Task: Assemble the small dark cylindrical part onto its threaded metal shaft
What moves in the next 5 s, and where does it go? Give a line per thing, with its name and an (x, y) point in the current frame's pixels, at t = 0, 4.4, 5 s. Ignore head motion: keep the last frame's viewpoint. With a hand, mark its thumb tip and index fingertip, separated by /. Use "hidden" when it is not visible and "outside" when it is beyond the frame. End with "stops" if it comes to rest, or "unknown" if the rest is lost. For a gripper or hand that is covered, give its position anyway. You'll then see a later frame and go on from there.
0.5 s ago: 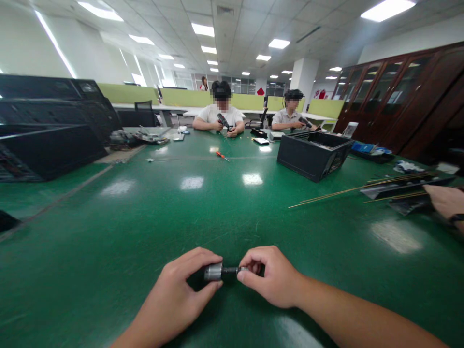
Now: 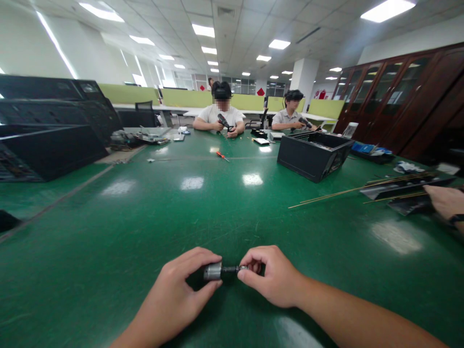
silver metal cylinder with threaded shaft: (214, 273) (182, 280) (226, 267)
small dark ribbed cylindrical part: (243, 269) (195, 273) (244, 262)
left hand: (216, 276)/(223, 266) (191, 290)/(184, 271) (233, 274)/(232, 260)
right hand: (239, 276)/(240, 278) (236, 289)/(230, 263) (248, 274)/(241, 264)

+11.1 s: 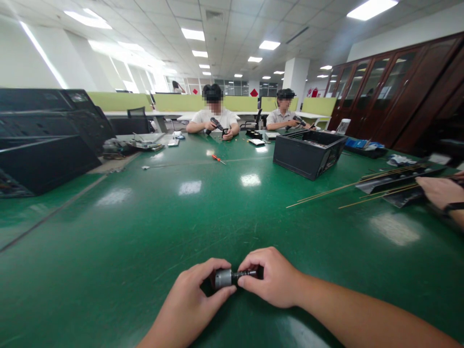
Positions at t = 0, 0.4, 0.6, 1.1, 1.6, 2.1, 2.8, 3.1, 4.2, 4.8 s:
silver metal cylinder with threaded shaft: (224, 278) (223, 278) (223, 278) (223, 280) (223, 278) (223, 278) (220, 276) (219, 276) (216, 274) (211, 272)
left hand: (230, 286)/(232, 275) (230, 287)/(232, 274) (230, 286)/(232, 274) (229, 290)/(231, 276) (231, 287)/(231, 275) (230, 285)/(231, 274) (228, 285)/(229, 273) (226, 284)/(227, 270) (222, 281)/(224, 268) (216, 278)/(221, 264)

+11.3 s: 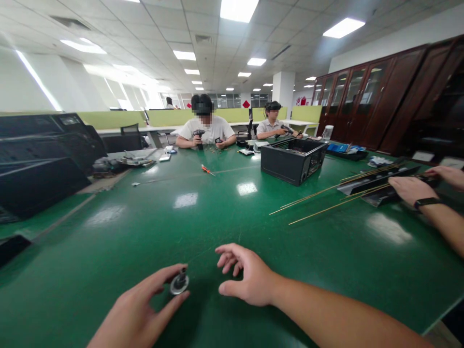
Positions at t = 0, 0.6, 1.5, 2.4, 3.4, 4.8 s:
right hand: (221, 296)/(214, 258) (231, 286)/(223, 272) (225, 294)/(224, 286) (221, 288)/(223, 288) stops

